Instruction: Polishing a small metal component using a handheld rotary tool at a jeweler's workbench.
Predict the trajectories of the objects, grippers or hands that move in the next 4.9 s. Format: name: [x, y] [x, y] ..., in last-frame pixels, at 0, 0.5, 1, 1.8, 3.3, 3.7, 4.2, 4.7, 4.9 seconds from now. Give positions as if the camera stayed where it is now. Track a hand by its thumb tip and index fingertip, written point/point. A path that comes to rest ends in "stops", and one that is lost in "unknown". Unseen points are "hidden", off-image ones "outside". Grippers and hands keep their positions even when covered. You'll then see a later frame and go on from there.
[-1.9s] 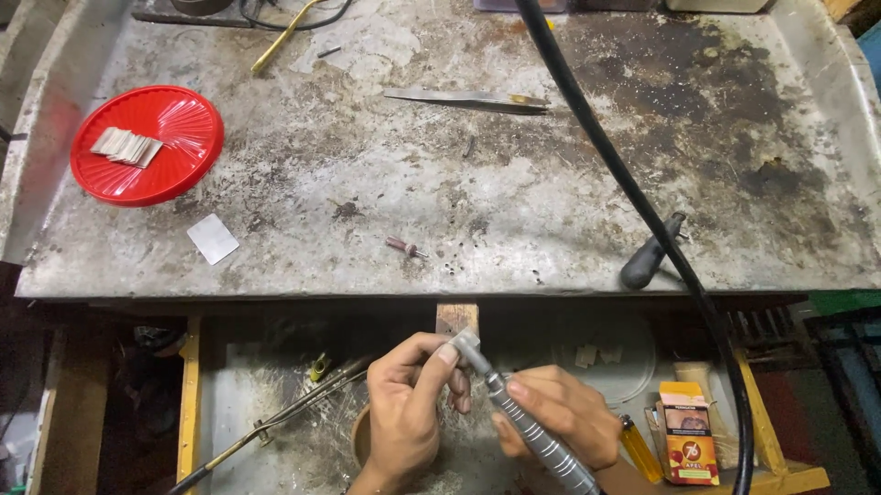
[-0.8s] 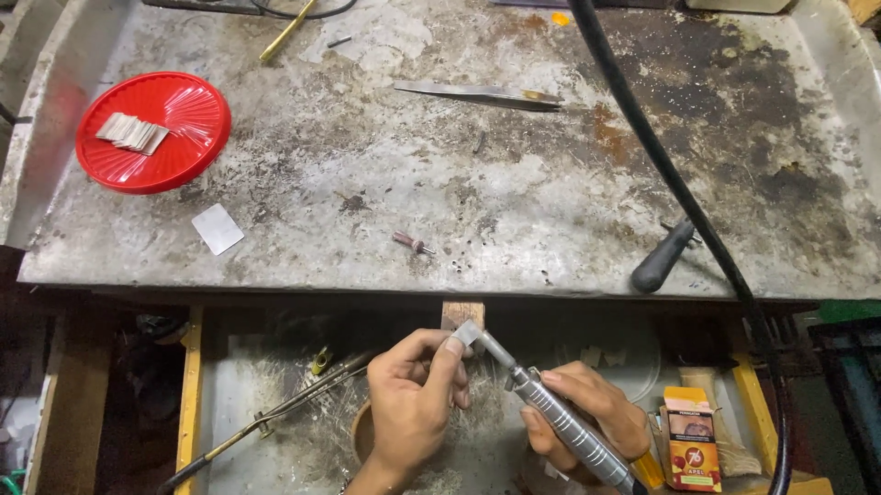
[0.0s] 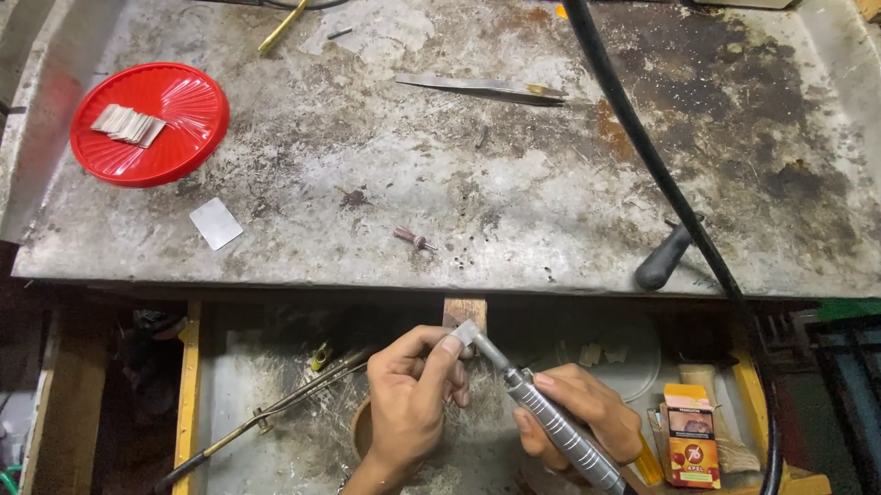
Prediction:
silver rotary tool handpiece: [553, 422] [546, 427] [546, 423] [535, 423] [536, 432] [541, 428] [536, 434] stops
right hand: [518, 432]/[537, 382] [509, 414]/[529, 384] [508, 419]/[531, 380] [499, 402]/[518, 379] [500, 421]/[525, 395] [502, 414]/[530, 389] [501, 415]/[524, 394] stops

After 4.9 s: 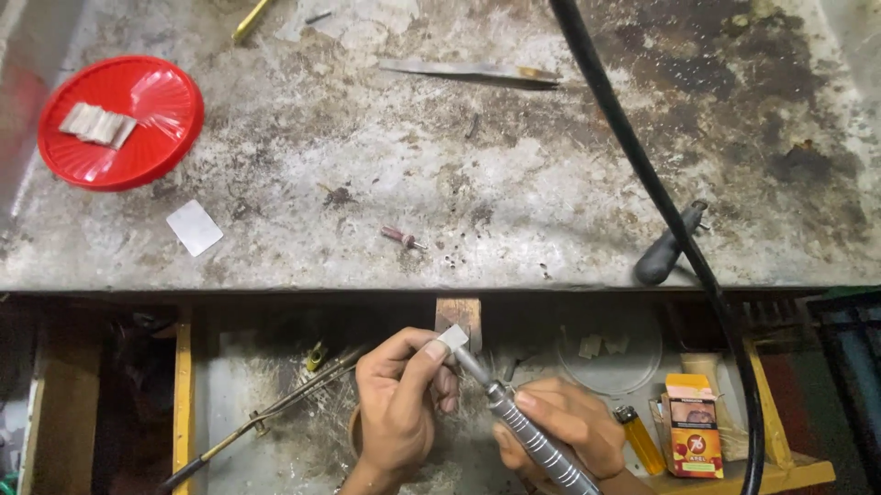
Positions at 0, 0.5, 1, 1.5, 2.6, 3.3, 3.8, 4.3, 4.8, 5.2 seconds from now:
silver rotary tool handpiece: [529, 436] [542, 447] [549, 428] [551, 433] [541, 433] [543, 431] [540, 431] [538, 440] [576, 413] [599, 417]
small rectangular metal plate: [453, 338] [456, 333] [456, 332] [458, 336] [458, 335] [458, 338] [459, 338] [458, 339] [497, 372] [518, 392]
left hand: [439, 343]/[452, 363] [446, 338]/[461, 360] [449, 335]/[459, 356] [449, 340]/[462, 363] [448, 341]/[463, 359] [448, 343]/[463, 362] [448, 343]/[465, 359] [448, 343]/[465, 362] [490, 377]/[494, 388] [510, 396]/[502, 425]
right hand: [494, 424]/[519, 400] [503, 433]/[532, 412] [515, 425]/[549, 400] [519, 420]/[545, 394] [503, 418]/[528, 396] [507, 421]/[531, 398] [509, 420]/[527, 404] [494, 419]/[522, 395] [526, 393]/[537, 389] [544, 395]/[573, 398]

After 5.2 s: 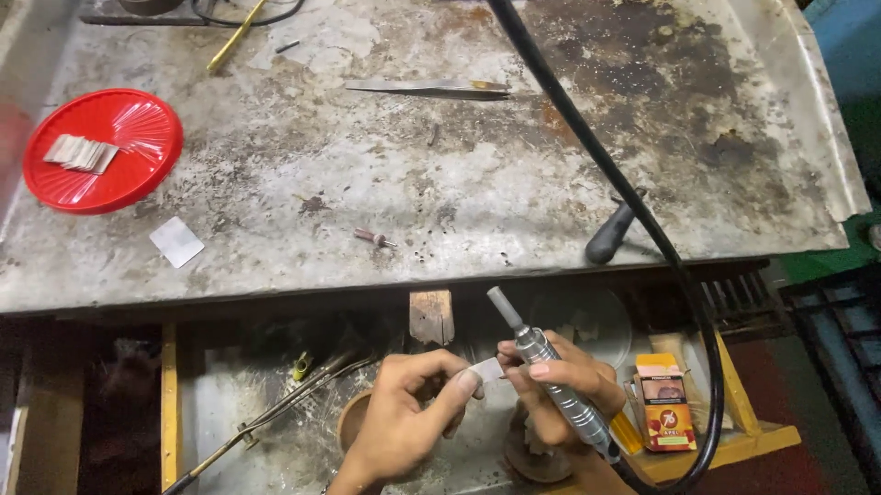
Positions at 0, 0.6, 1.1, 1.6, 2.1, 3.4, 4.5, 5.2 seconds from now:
silver rotary tool handpiece: [559, 385] [551, 393] [543, 396] [546, 377] [567, 397] [518, 407] [518, 413] [511, 415]
small rectangular metal plate: [486, 370] [482, 370] [489, 370] [488, 363] [458, 339] [443, 333] stops
left hand: [479, 374]/[474, 402] [467, 369]/[475, 401] [481, 370]/[486, 364] [476, 377]/[478, 362] [448, 343]/[451, 353] [433, 341]/[444, 341] stops
right hand: [511, 371]/[534, 369] [501, 377]/[527, 383] [499, 379]/[518, 380] [512, 369]/[529, 377] [523, 369]/[549, 380] [489, 399]/[484, 383] [485, 402]/[482, 390] [477, 413]/[476, 393]

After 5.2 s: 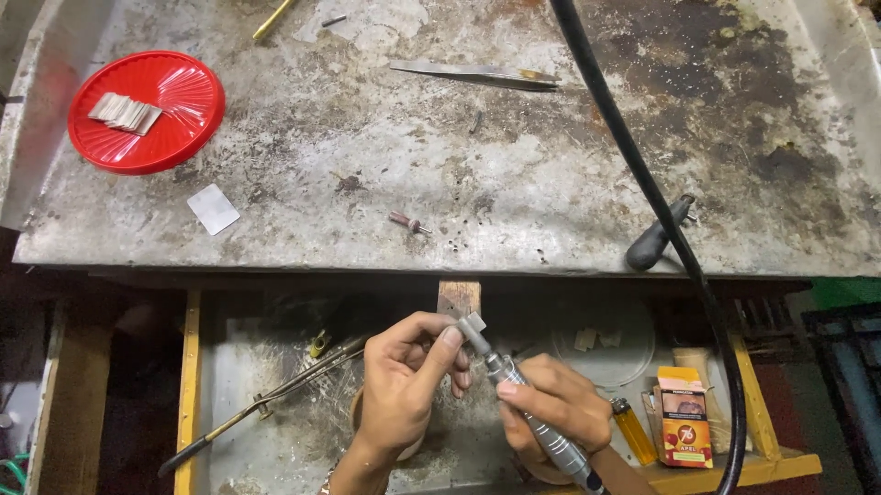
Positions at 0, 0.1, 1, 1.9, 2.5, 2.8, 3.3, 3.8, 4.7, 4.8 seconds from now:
silver rotary tool handpiece: [534, 414] [539, 409] [542, 409] [546, 410] [554, 397] [552, 394] [544, 402] [531, 405] [528, 405] [532, 397]
right hand: [499, 409]/[500, 389] [510, 396]/[505, 383] [512, 393]/[507, 381] [511, 391]/[510, 379] [527, 396]/[535, 355] [527, 394]/[536, 353] [515, 393]/[525, 360] [501, 388]/[512, 359] [497, 390]/[506, 361] [502, 392]/[512, 355]

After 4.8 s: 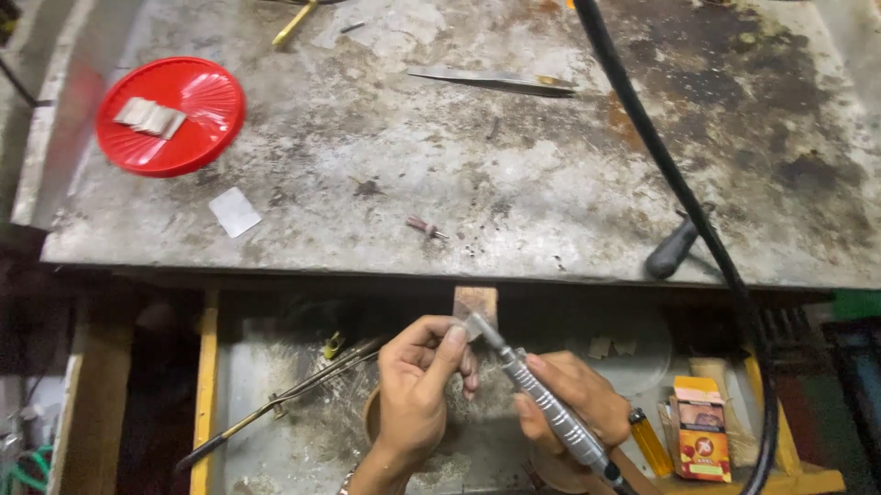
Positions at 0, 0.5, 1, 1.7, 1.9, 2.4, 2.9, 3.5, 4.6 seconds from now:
silver rotary tool handpiece: [548, 406] [538, 408] [542, 408] [555, 409] [581, 396] [575, 413] [584, 418] [594, 405] [604, 409]
small rectangular metal plate: [472, 326] [475, 326] [475, 325] [479, 333] [497, 346] [526, 368] [525, 385] [518, 362] [500, 336]
left hand: [463, 331]/[474, 341] [463, 331]/[478, 336] [462, 331]/[475, 341] [468, 336]/[477, 346] [484, 350]/[496, 358] [517, 369]/[521, 374] [535, 391]/[541, 387] [504, 358]/[509, 356] [495, 343]/[503, 360]
right hand: [518, 399]/[528, 362] [514, 406]/[522, 364] [515, 393]/[522, 366] [520, 409]/[542, 386] [552, 406]/[556, 396] [545, 401]/[552, 412] [540, 404]/[558, 417] [540, 389]/[562, 391] [580, 402]/[579, 392]

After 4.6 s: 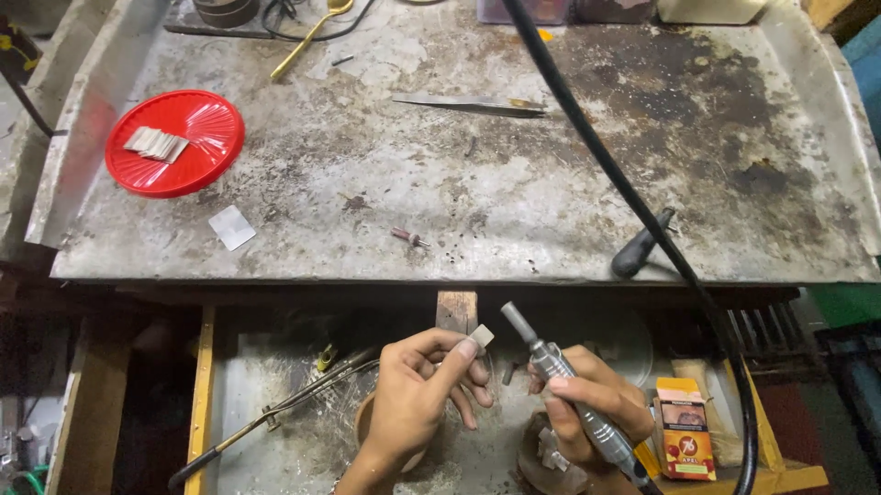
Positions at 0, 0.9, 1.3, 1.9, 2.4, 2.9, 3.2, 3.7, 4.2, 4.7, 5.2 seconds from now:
silver rotary tool handpiece: [575, 399] [546, 409] [543, 410] [538, 412] [544, 409] [541, 413] [545, 406] [539, 414] [548, 408] [553, 402] [541, 404]
right hand: [554, 394]/[552, 384] [514, 399]/[524, 365] [514, 402]/[523, 366] [508, 409]/[516, 371] [513, 399]/[523, 365] [510, 411]/[521, 371] [516, 407]/[528, 364] [510, 420]/[525, 375] [519, 414]/[528, 369] [524, 406]/[536, 363] [514, 392]/[521, 365]

